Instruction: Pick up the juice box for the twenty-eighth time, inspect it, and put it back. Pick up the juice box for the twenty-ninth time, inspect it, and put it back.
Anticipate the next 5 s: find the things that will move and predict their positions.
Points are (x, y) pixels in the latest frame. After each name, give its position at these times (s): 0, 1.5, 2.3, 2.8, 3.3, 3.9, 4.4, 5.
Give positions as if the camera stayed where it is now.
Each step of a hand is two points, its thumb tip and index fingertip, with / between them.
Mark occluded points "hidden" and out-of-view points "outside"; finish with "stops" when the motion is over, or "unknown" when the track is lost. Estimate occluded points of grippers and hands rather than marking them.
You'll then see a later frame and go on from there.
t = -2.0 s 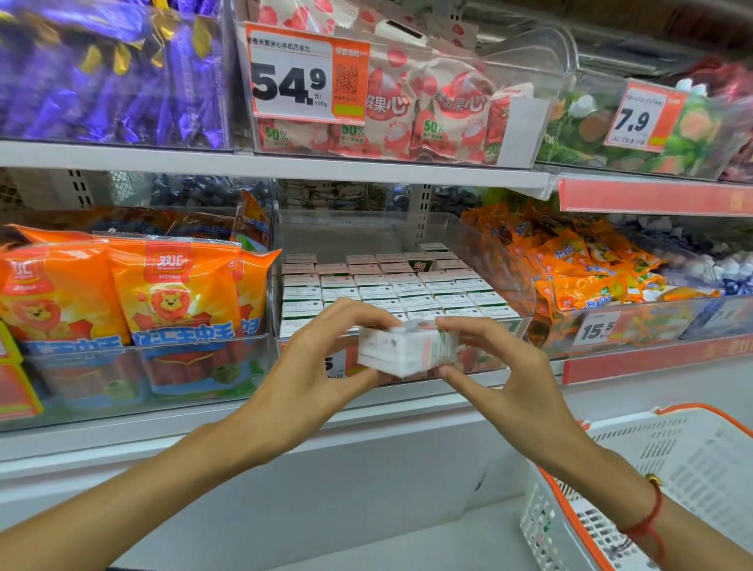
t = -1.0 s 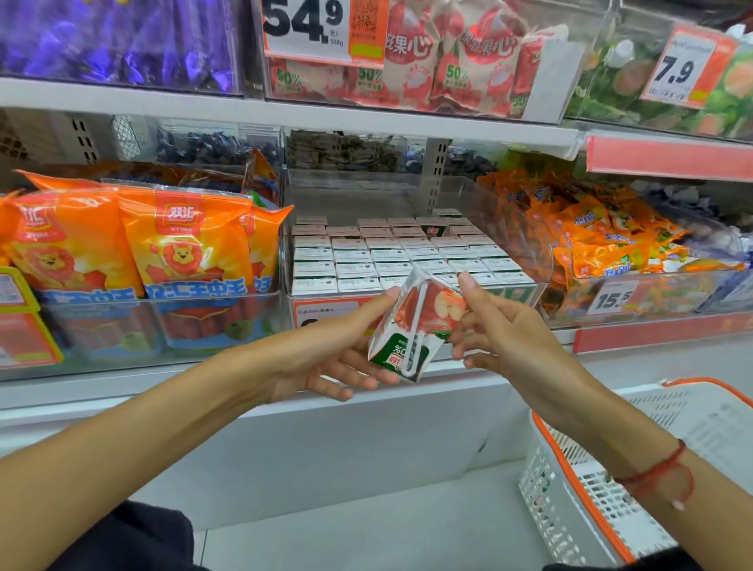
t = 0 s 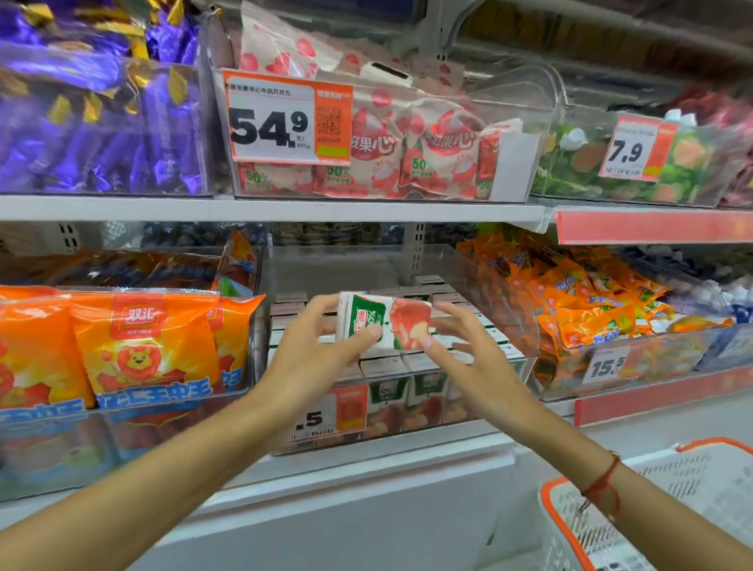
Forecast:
green and white apple juice box: (385, 321) (416, 301) hidden hidden hidden hidden hidden hidden
green and white apple juice box: hidden hidden (410, 287) (425, 273) (414, 415) (377, 403) (392, 416) (382, 396)
left hand: (376, 325)/(361, 297) (422, 300)/(420, 295) (417, 288)/(410, 292) (400, 241)/(415, 265) (387, 370)/(408, 386) (375, 381)/(365, 383) (391, 398)/(380, 372) (378, 375)/(372, 364)
right hand: (421, 339)/(424, 306) (451, 358)/(443, 344) (451, 360)/(442, 346) (468, 334)/(446, 329) (424, 390)/(404, 411) (378, 442)/(388, 394) (411, 411)/(390, 415) (404, 419)/(392, 390)

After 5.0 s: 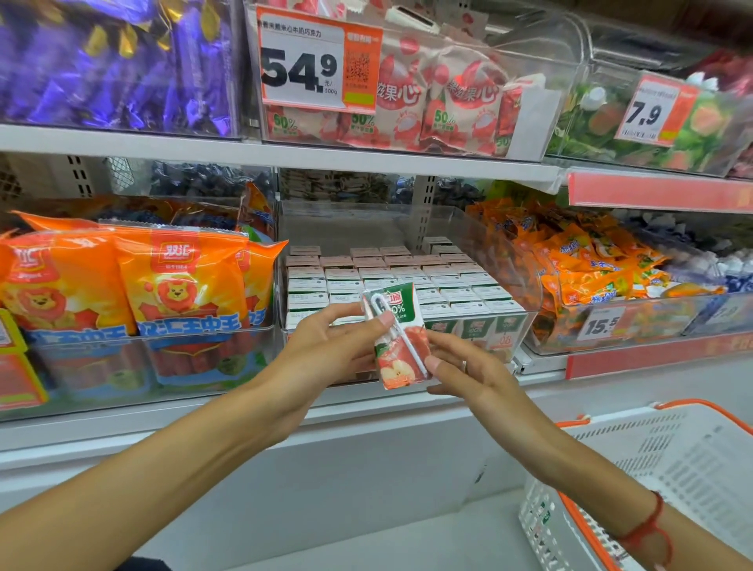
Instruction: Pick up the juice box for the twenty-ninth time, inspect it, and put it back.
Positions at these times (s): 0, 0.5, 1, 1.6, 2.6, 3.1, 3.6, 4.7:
green and white apple juice box: (398, 336) (408, 341) (419, 347) (408, 329) (411, 334) (412, 315) (422, 332) (408, 229)
left hand: (395, 316)/(387, 309) (411, 337)/(421, 332) (421, 378)/(428, 307) (411, 308)/(399, 276) (391, 314)/(398, 330) (395, 303)/(389, 286) (391, 307)/(389, 295) (413, 226)/(390, 214)
right hand: (418, 356)/(407, 330) (422, 370)/(415, 336) (432, 383)/(431, 319) (413, 387)/(417, 305) (450, 321)/(426, 335) (423, 348)/(428, 310) (467, 308)/(427, 334) (451, 307)/(447, 297)

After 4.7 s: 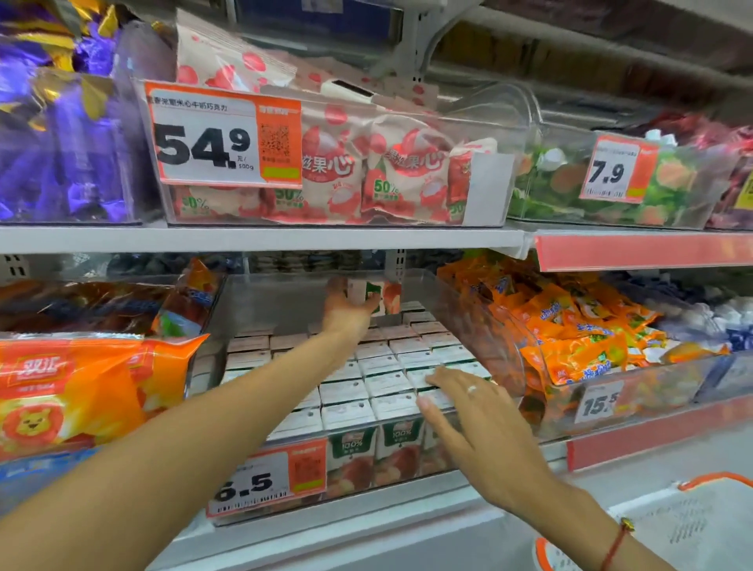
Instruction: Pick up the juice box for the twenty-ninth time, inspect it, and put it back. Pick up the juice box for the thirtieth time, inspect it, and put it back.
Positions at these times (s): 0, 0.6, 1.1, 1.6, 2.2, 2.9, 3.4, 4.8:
green and white apple juice box: (374, 297) (392, 302) (397, 317) hidden hidden hidden hidden hidden
green and white peach juice box marked 08: (487, 414) (487, 414) (487, 414) (487, 414) (509, 417) (495, 424) (342, 509) (315, 526)
left hand: (379, 294)/(354, 281) (399, 292)/(392, 268) (380, 319)/(400, 313) (505, 376)/(500, 376) (496, 384)/(464, 365) (445, 349)/(453, 370) (342, 459)/(356, 446) (335, 450)/(357, 447)
right hand: (419, 397)/(419, 377) (433, 399)/(422, 369) (435, 402)/(424, 372) (540, 383)/(544, 346) (520, 420)/(546, 346) (490, 361)/(455, 383) (375, 435)/(346, 459) (330, 538)/(336, 484)

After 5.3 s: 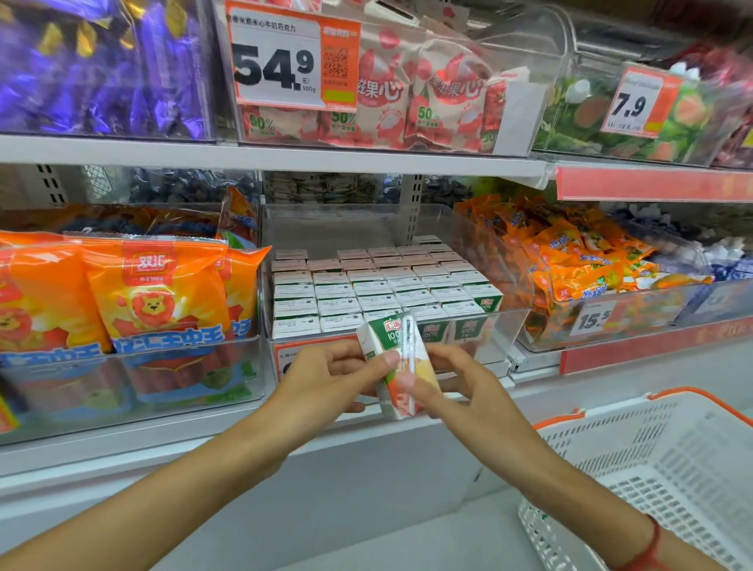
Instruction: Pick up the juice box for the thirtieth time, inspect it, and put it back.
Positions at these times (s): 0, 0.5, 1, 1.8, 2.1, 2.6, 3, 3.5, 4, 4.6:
green and white peach juice box marked 08: (399, 365) (423, 369) (392, 338) (412, 366) (420, 349) (399, 341) (482, 262) (504, 313) (500, 324) (500, 324)
left hand: (398, 351)/(400, 349) (402, 385)/(424, 334) (374, 321)/(371, 292) (421, 355)/(410, 348) (436, 404)/(402, 281) (384, 323)/(399, 334) (472, 257)/(468, 246) (513, 299)/(488, 292) (494, 296)/(487, 302) (454, 290)/(451, 286)
right hand: (398, 380)/(399, 349) (425, 395)/(432, 347) (416, 383)/(407, 314) (443, 338)/(414, 339) (431, 355)/(408, 343) (413, 370)/(409, 327) (519, 308)/(542, 270) (533, 314)/(541, 270) (523, 332)/(501, 298) (511, 324)/(491, 301)

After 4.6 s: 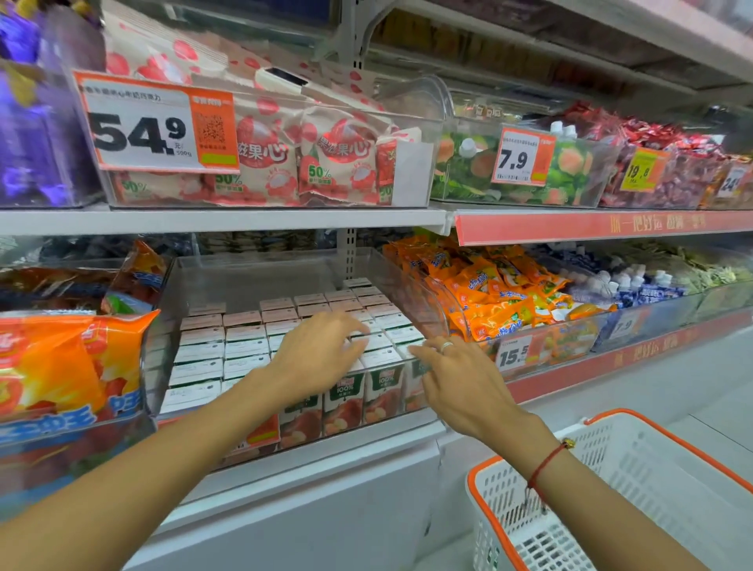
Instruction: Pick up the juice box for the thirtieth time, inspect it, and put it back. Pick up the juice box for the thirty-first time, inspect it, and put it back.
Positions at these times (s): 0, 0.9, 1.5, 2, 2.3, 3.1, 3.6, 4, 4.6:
green and white peach juice box marked 08: (405, 336) (401, 327) (397, 318) (347, 384) (310, 443) (271, 415) (262, 437) (267, 432) (258, 414)
left hand: (366, 334)/(367, 329) (344, 338)/(352, 338) (340, 342)/(350, 340) (319, 325)/(334, 321) (297, 405)/(304, 371) (257, 405)/(276, 396) (272, 424)/(275, 410) (261, 416)/(274, 390) (242, 390)/(267, 407)
right hand: (424, 364)/(406, 341) (394, 338)/(382, 319) (400, 316)/(392, 296) (357, 343)/(343, 336) (312, 396)/(309, 369) (298, 425)/(285, 425) (261, 489)/(281, 438) (258, 473)/(257, 440) (282, 433)/(284, 403)

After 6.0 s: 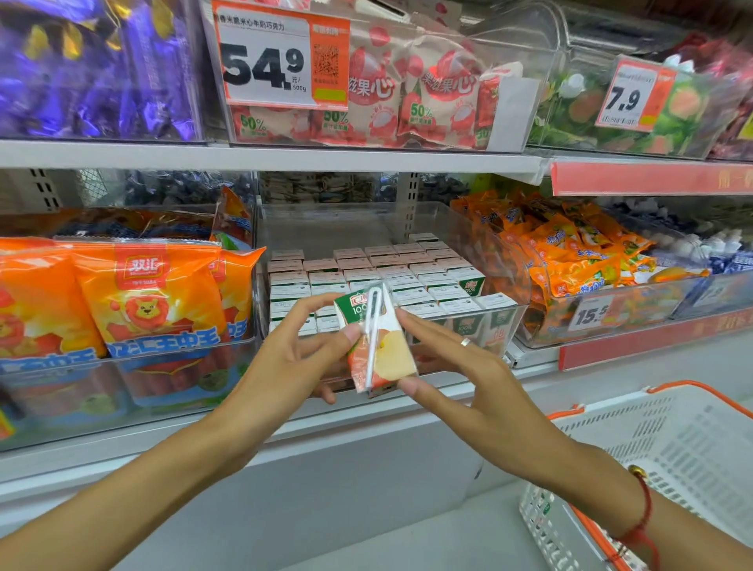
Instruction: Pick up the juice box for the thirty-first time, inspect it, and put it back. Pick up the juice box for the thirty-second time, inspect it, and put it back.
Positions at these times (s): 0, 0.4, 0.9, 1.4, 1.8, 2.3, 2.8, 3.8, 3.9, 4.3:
green and white peach juice box marked 08: (375, 337) (393, 373) (389, 341) (393, 355) (377, 352) (387, 329) (465, 261) (467, 274) stops
left hand: (361, 330)/(352, 290) (376, 334)/(392, 409) (400, 381)/(367, 286) (343, 306)/(360, 322) (374, 352)/(364, 318) (385, 337)/(371, 299) (469, 255)/(457, 235) (458, 275)/(462, 268) (458, 275)/(455, 269) (468, 280)/(449, 267)
right hand: (399, 382)/(393, 311) (414, 336)/(403, 374) (409, 354)/(401, 313) (409, 369)/(400, 324) (385, 356)/(392, 298) (421, 330)/(416, 306) (486, 316)/(485, 301) (492, 314)/(479, 290) (488, 315)/(476, 292) (493, 322)/(477, 293)

